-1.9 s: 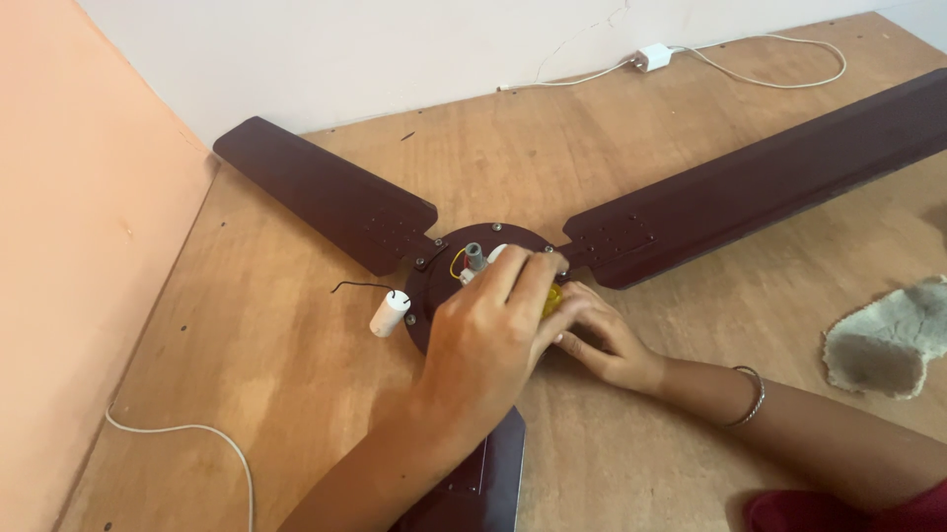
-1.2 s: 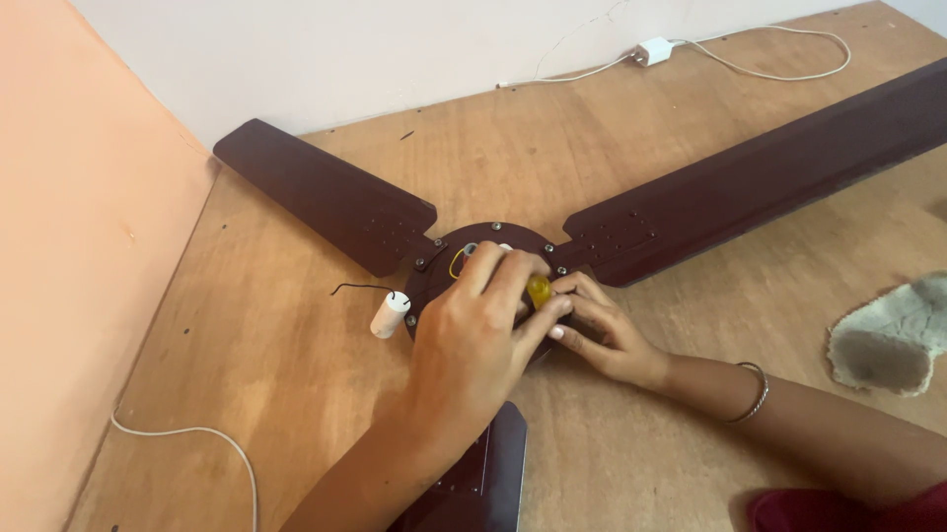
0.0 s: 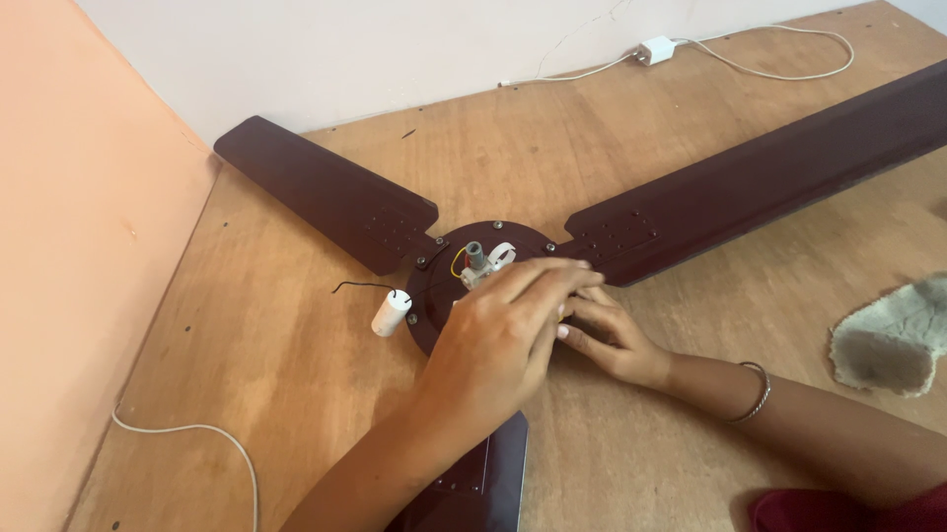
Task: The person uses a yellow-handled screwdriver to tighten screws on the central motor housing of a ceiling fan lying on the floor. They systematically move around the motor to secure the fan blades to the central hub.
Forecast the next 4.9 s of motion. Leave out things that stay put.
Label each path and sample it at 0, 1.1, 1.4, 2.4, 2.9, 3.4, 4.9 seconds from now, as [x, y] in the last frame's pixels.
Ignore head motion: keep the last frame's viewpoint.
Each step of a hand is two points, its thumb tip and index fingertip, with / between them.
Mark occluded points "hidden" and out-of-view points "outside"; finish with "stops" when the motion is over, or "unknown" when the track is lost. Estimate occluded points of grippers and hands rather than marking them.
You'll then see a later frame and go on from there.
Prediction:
yellow-handled screwdriver: hidden hidden hidden hidden [421, 332] [343, 336] [350, 285]
left hand: [571, 310]/[594, 272] [544, 326]/[546, 308] [567, 322]/[570, 314] [543, 352]/[538, 334] [412, 350]/[410, 320] [337, 333]/[317, 306] [370, 290]/[341, 285]
right hand: [558, 331]/[547, 317] [560, 338]/[547, 322] [586, 321]/[562, 299] [580, 330]/[550, 315] [559, 336]/[547, 329] [478, 370]/[461, 353] [363, 310]/[369, 281]

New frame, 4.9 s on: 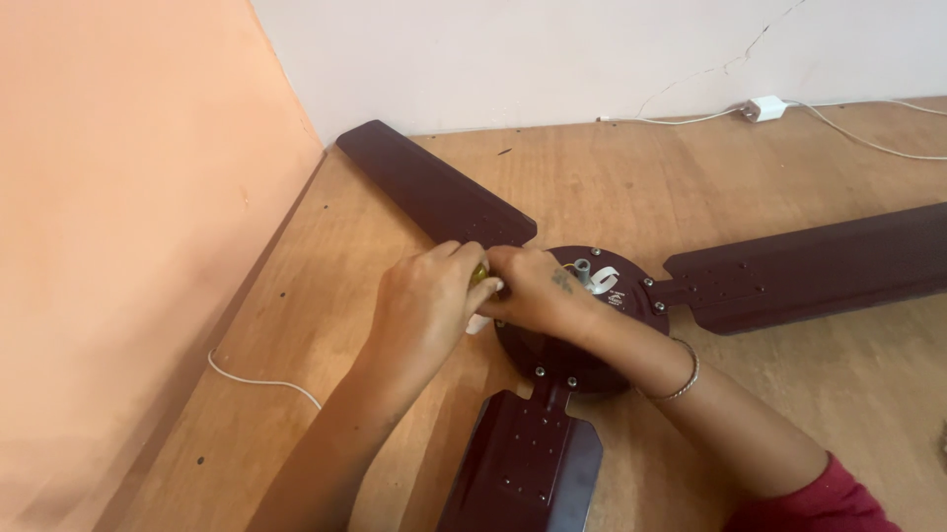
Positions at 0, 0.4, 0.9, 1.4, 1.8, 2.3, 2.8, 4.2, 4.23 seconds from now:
yellow-handled screwdriver: [479, 276] [495, 284] [493, 281] [492, 287] [487, 283] [474, 280] [488, 300] [488, 289] [487, 287]
left hand: [496, 284]/[472, 275] [492, 275]/[475, 272] [493, 275]/[495, 262] [484, 285]/[497, 267] [492, 284]/[476, 275] [490, 287]/[461, 263] [492, 264]/[449, 263] [486, 290]/[489, 264] [491, 290]/[487, 262]
right hand: [473, 303]/[482, 278] [500, 296]/[503, 259] [502, 297]/[504, 278] [500, 304]/[502, 278] [497, 312]/[494, 274] [484, 297]/[472, 257] [475, 297]/[452, 244] [488, 317]/[468, 266] [487, 314]/[467, 265]

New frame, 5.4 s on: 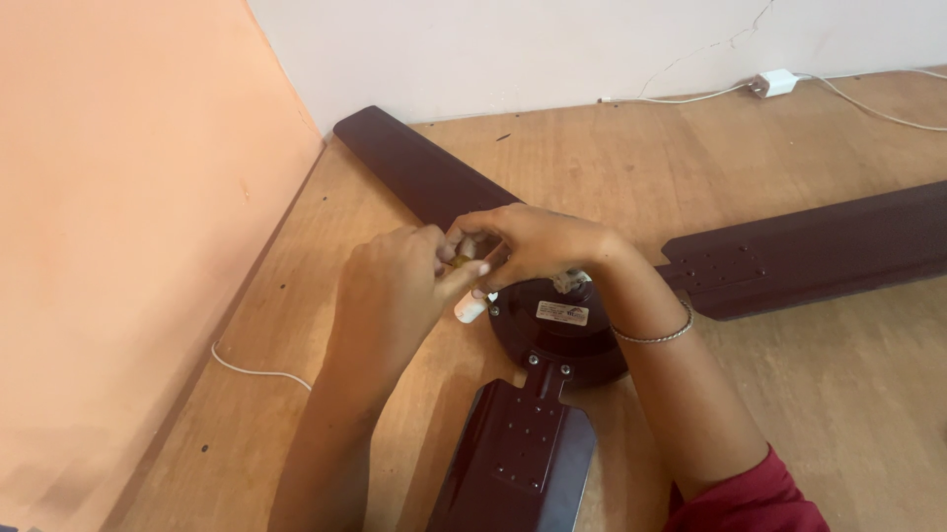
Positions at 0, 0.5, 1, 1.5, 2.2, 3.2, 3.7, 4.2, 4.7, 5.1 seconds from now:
yellow-handled screwdriver: [465, 267] [463, 268] [468, 276] [464, 267] [467, 264] [470, 273] [584, 191] [576, 200] [583, 200] [588, 208]
left hand: [481, 268]/[443, 264] [469, 269]/[460, 256] [461, 272]/[475, 256] [467, 279]/[475, 244] [474, 263]/[463, 255] [475, 254]/[469, 252] [588, 169]/[571, 167] [580, 174]/[562, 176] [592, 177]/[572, 178] [606, 168]/[580, 169]
right hand: [475, 301]/[450, 258] [480, 293]/[454, 257] [479, 289]/[453, 255] [478, 294]/[463, 261] [477, 287]/[459, 258] [622, 188]/[618, 170] [584, 207]/[574, 207] [597, 217]/[579, 205] [597, 222]/[579, 207] [592, 227]/[577, 204]

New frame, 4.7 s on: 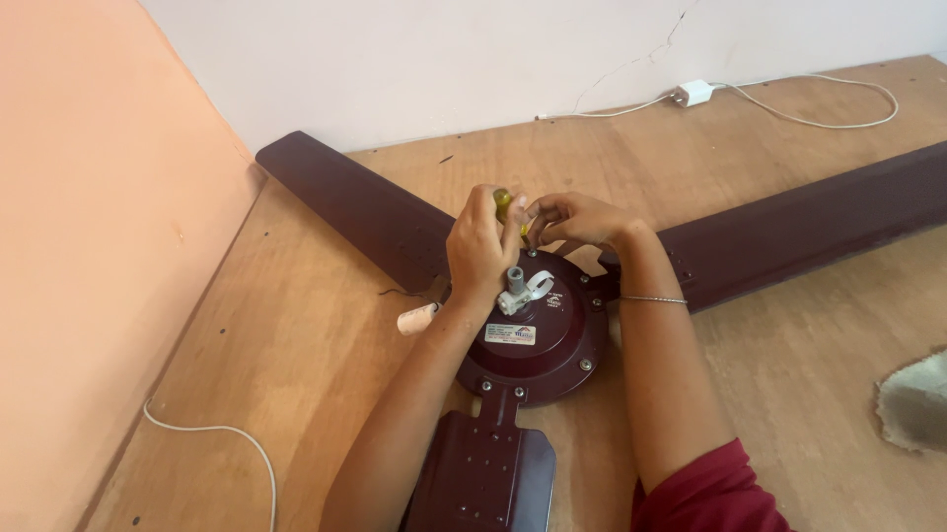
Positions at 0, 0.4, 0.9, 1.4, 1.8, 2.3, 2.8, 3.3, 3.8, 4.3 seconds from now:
left hand: [525, 199]/[507, 201] [539, 188]/[515, 191] [548, 190]/[541, 172] [528, 183]/[537, 173] [540, 176]/[528, 172] [551, 163]/[520, 166] [530, 175]/[521, 168] [532, 184]/[521, 174] [526, 172]/[499, 174] [523, 181]/[516, 169]
right hand: [539, 239]/[521, 226] [533, 246]/[518, 225] [531, 235]/[522, 218] [533, 241]/[530, 226] [538, 235]/[521, 207] [517, 199]/[522, 183] [526, 215]/[510, 161] [538, 204]/[519, 158] [522, 212]/[506, 177] [529, 214]/[517, 174]

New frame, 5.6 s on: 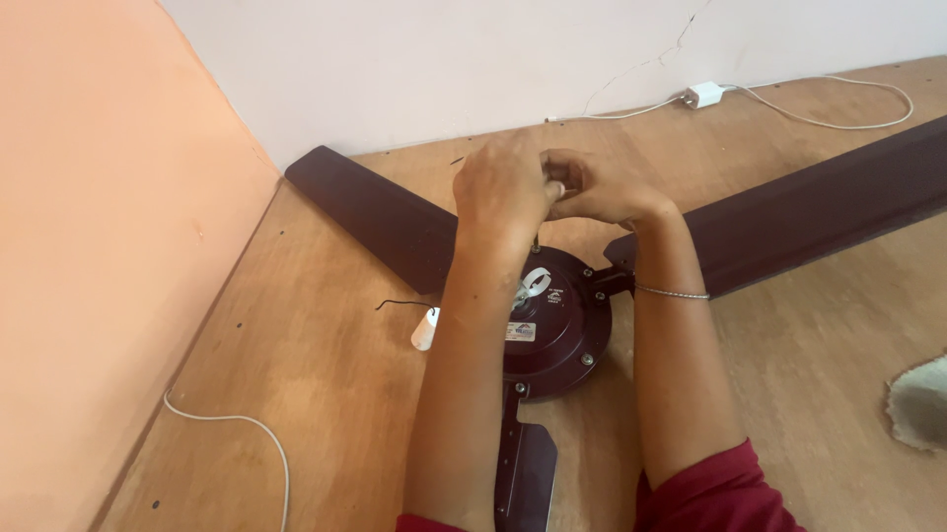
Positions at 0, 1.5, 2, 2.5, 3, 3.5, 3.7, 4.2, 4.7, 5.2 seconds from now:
yellow-handled screwdriver: [536, 233] [536, 231] [535, 229] [536, 229] [542, 235] [493, 164] [437, 260] [423, 364] [433, 364] [433, 363]
left hand: [551, 184]/[533, 160] [523, 157]/[524, 167] [532, 164]/[527, 167] [539, 197]/[560, 189] [550, 210]/[566, 185] [488, 114]/[467, 104] [434, 229]/[408, 212] [408, 356]/[396, 331] [433, 357]/[418, 331] [441, 364]/[422, 334]
right hand: [541, 220]/[518, 176] [538, 218]/[519, 174] [540, 223]/[518, 176] [544, 229]/[529, 190] [551, 228]/[564, 199] [525, 253]/[527, 253] [533, 252]/[540, 248] [491, 403]/[476, 371] [480, 396]/[464, 363] [510, 364]/[474, 344]

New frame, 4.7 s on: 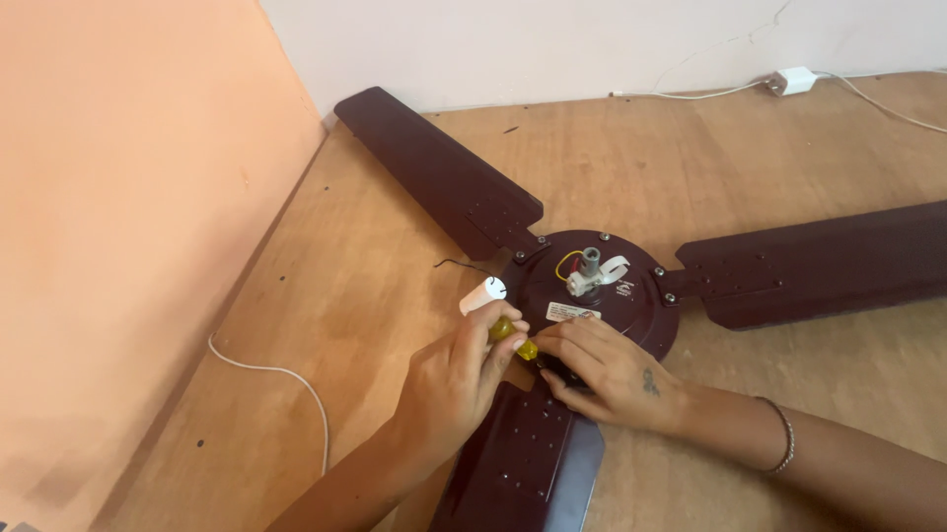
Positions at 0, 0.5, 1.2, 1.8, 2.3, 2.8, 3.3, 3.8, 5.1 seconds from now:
yellow-handled screwdriver: [519, 343] [521, 342] [530, 352] hidden hidden [543, 352] hidden hidden [549, 358]
left hand: [519, 336]/[508, 308] [527, 344]/[513, 312] [550, 362]/[523, 343] [553, 335]/[519, 323] [556, 373]/[563, 318] [542, 362]/[529, 336] [568, 355]/[523, 345] [554, 380]/[547, 326] [523, 378]/[544, 349]
right hand: [548, 378]/[538, 343] [583, 350]/[550, 326] [564, 364]/[541, 333] [537, 344]/[534, 296] [556, 355]/[534, 289] [557, 371]/[516, 309] [540, 355]/[525, 299] [551, 365]/[526, 297] [547, 366]/[520, 311]

